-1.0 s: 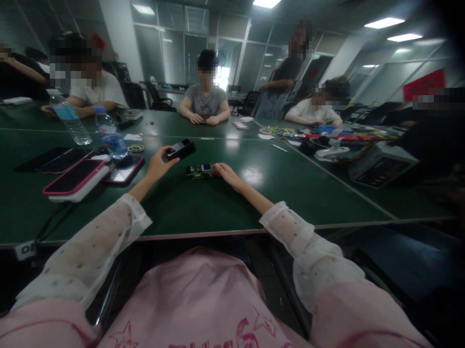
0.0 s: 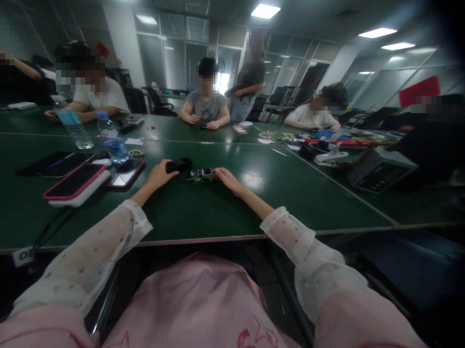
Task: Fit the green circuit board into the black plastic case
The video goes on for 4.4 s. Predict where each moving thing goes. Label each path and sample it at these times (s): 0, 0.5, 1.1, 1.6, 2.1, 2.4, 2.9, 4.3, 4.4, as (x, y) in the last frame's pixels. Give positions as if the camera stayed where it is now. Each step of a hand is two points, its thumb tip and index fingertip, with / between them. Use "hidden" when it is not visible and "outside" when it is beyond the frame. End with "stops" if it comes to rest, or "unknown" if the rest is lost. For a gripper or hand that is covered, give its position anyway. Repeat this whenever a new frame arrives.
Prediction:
black plastic case: (179, 166) (191, 162) (196, 171) (198, 175) (197, 174) (196, 172) (180, 155) (179, 166) (179, 166)
left hand: (177, 173)/(171, 162) (188, 171)/(185, 156) (192, 179)/(192, 164) (193, 183)/(193, 169) (193, 183)/(193, 169) (193, 181)/(191, 167) (179, 164)/(173, 152) (177, 173)/(171, 162) (177, 173)/(171, 162)

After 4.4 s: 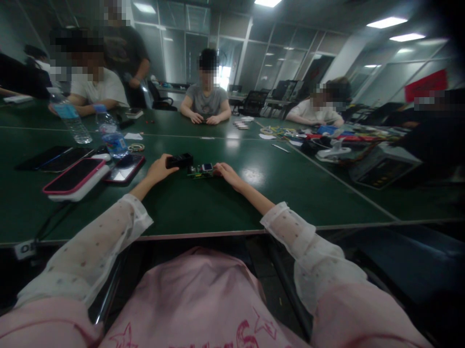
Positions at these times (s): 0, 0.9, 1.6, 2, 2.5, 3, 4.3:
black plastic case: (179, 161) (180, 161) (179, 161) (180, 159) (191, 157) (194, 163) (198, 169)
left hand: (177, 169)/(171, 157) (178, 169)/(171, 158) (178, 169)/(172, 158) (180, 167)/(173, 156) (188, 166)/(185, 152) (191, 172)/(190, 157) (193, 179)/(194, 165)

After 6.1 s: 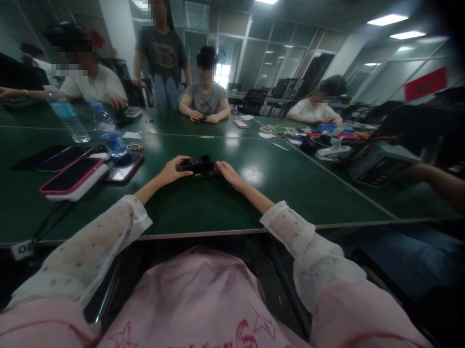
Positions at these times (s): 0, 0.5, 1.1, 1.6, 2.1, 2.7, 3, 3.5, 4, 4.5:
black plastic case: (195, 165) (183, 150) (174, 158) (175, 158) (175, 158) (175, 159) (175, 159) (187, 153) (194, 162) (194, 163)
left hand: (192, 173)/(190, 159) (182, 161)/(176, 147) (174, 165)/(165, 155) (175, 166)/(166, 155) (175, 166)/(165, 156) (174, 166)/(166, 155) (174, 167)/(166, 156) (185, 163)/(181, 151) (191, 172)/(190, 156) (191, 172)/(192, 155)

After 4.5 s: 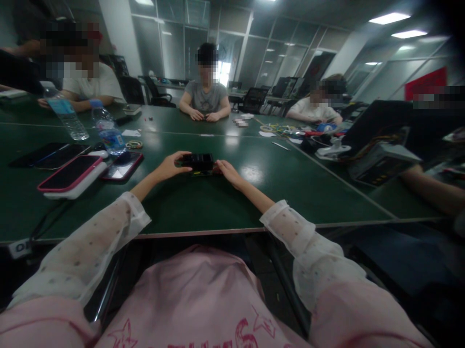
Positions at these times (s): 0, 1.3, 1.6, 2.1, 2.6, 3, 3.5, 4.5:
black plastic case: (194, 161) (196, 167) (196, 167) (195, 165) (192, 158) (180, 150) (178, 157) (178, 157)
left hand: (190, 170)/(191, 153) (191, 177)/(193, 162) (192, 176)/(193, 162) (191, 174)/(191, 159) (189, 168)/(187, 153) (180, 159)/(172, 147) (177, 165)/(169, 155) (176, 165)/(169, 155)

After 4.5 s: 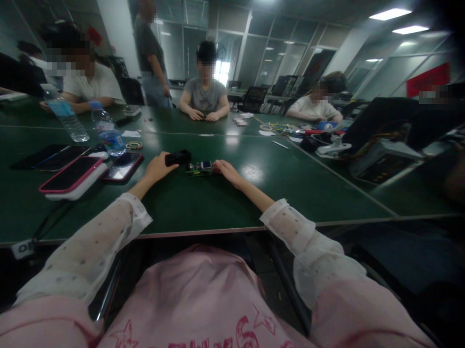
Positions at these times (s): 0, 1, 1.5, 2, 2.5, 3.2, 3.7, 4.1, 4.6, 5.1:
black plastic case: (178, 158) (191, 155) (196, 165) (197, 168) (196, 167) (175, 146) (178, 158) (178, 158) (178, 157) (184, 151)
left hand: (176, 166)/(169, 155) (189, 164)/(186, 151) (192, 174)/(193, 159) (192, 176)/(193, 163) (192, 175)/(192, 161) (176, 156)/(167, 145) (178, 165)/(168, 156) (178, 165)/(169, 156) (178, 164)/(169, 155) (185, 157)/(178, 151)

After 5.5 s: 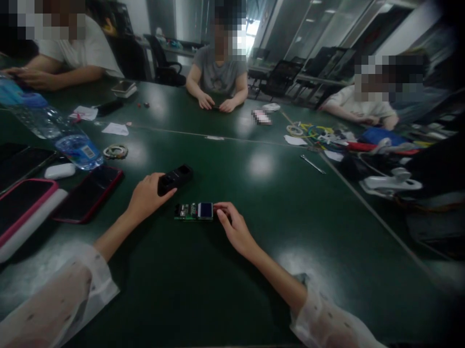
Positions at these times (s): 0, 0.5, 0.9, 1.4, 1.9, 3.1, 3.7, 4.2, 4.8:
black plastic case: (174, 180) (172, 179) (170, 186) (162, 193) (179, 216) (187, 221) (188, 222) (188, 221) (171, 205)
left hand: (175, 190)/(167, 177) (172, 190)/(165, 177) (168, 196)/(161, 181) (161, 208)/(157, 185) (173, 234)/(176, 203) (177, 237)/(182, 211) (177, 238)/(182, 212) (177, 238)/(182, 212) (166, 224)/(166, 196)
right hand: (219, 212)/(213, 208) (215, 212)/(211, 207) (213, 220)/(211, 214) (217, 224)/(212, 219) (216, 224)/(211, 218) (219, 219)/(214, 213) (218, 222)/(222, 197) (218, 220)/(216, 203) (219, 222)/(215, 205)

